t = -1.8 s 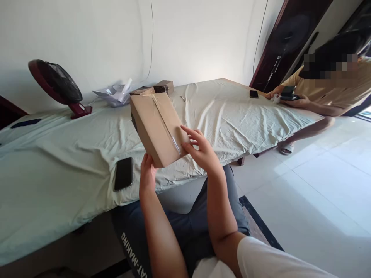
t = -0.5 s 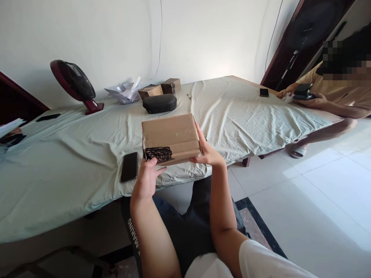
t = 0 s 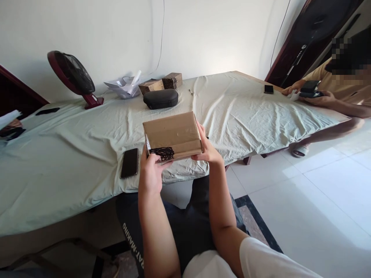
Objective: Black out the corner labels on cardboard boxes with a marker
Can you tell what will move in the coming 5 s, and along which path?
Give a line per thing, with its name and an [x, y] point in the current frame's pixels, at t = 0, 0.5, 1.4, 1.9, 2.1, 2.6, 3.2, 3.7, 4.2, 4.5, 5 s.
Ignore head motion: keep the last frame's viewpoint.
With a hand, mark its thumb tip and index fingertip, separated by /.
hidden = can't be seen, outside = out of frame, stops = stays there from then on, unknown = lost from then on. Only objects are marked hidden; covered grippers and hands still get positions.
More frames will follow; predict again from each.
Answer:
large cardboard box with blacked-out corner: [173, 137] [178, 148] [165, 148] [168, 149] [168, 150] [174, 148] [163, 140] [167, 134] [167, 134] [167, 133] [171, 133]
black marker: hidden [207, 138] [195, 139] [196, 141] [201, 143] [213, 130] [179, 155] [171, 159] [174, 161] [176, 159] [181, 154]
left hand: [161, 154]/[158, 145] [169, 156]/[158, 138] [159, 157]/[143, 142] [163, 158]/[145, 141] [163, 158]/[145, 141] [168, 156]/[149, 138] [175, 152]/[147, 139] [172, 150]/[154, 139] [173, 150]/[154, 139] [172, 151]/[154, 139] [178, 152]/[159, 139]

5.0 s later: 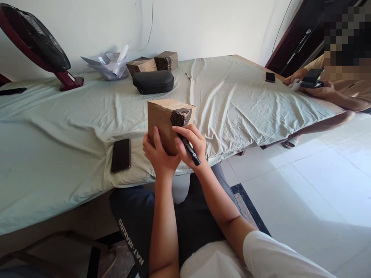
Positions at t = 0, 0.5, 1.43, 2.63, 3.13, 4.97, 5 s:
large cardboard box with blacked-out corner: [169, 122] [170, 123] [171, 126] [153, 131] [153, 132] [154, 125] [154, 125]
black marker: [189, 149] [191, 150] [218, 143] [201, 135] [193, 130] stops
left hand: [177, 144]/[154, 128] [178, 149]/[153, 129] [177, 151]/[152, 128] [160, 150]/[129, 134] [160, 152]/[130, 135] unknown
right hand: [177, 138]/[171, 130] [177, 139]/[172, 133] [205, 128]/[197, 132] [204, 140]/[201, 135] [191, 132]/[193, 128] [168, 150]/[177, 120] [168, 150]/[177, 120]

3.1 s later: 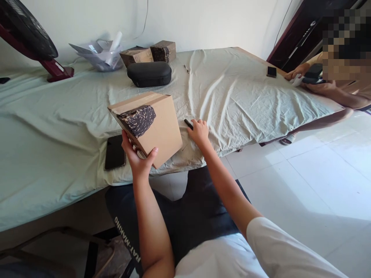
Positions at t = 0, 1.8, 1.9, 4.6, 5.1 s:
large cardboard box with blacked-out corner: [148, 127] [149, 120] [149, 120] [161, 135] [148, 122]
black smartphone: [115, 152] hidden hidden [106, 147] [106, 147]
right hand: [189, 128]/[191, 124] [164, 147]/[174, 115] [164, 147]/[174, 115] unknown

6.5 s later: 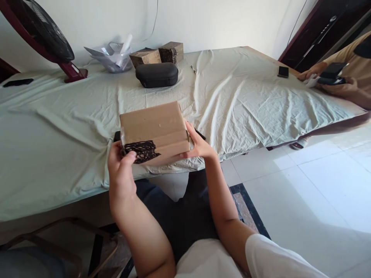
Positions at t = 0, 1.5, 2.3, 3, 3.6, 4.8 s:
large cardboard box with blacked-out corner: [155, 135] [157, 142] [157, 142] [159, 142] [167, 152] [165, 153]
black marker: [201, 135] [190, 121] [187, 123] [205, 130] [174, 81] [131, 100]
left hand: [135, 151]/[134, 142] [145, 147]/[135, 133] [144, 147]/[135, 133] [147, 146]/[135, 129] [164, 147]/[135, 124] [160, 144]/[138, 127]
right hand: [178, 158]/[176, 117] [191, 123]/[191, 125] [188, 125]/[188, 126] [201, 125]/[194, 122] [135, 119]/[151, 132] [120, 123]/[128, 133]

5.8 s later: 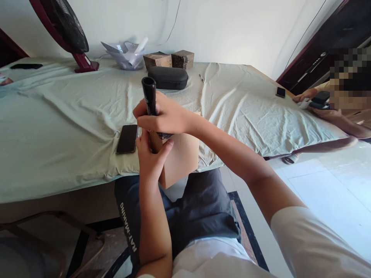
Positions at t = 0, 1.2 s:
large cardboard box with blacked-out corner: [175, 151] [167, 145]
black marker: [151, 100] [187, 132]
left hand: [171, 141]/[151, 124] [157, 137]/[147, 123]
right hand: [138, 121]/[155, 120] [173, 127]/[173, 122]

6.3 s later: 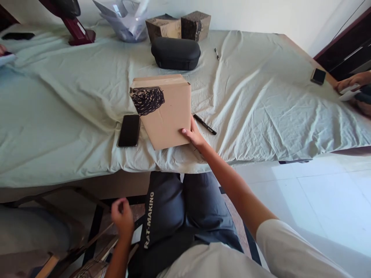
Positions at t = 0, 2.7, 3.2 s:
black smartphone: [129, 130] [122, 129] [121, 135]
left hand: [124, 178]/[122, 178] [136, 133]/[121, 132] [144, 120]/[155, 119]
right hand: [181, 130]/[180, 109] [179, 127]/[181, 108] [195, 115]/[189, 102]

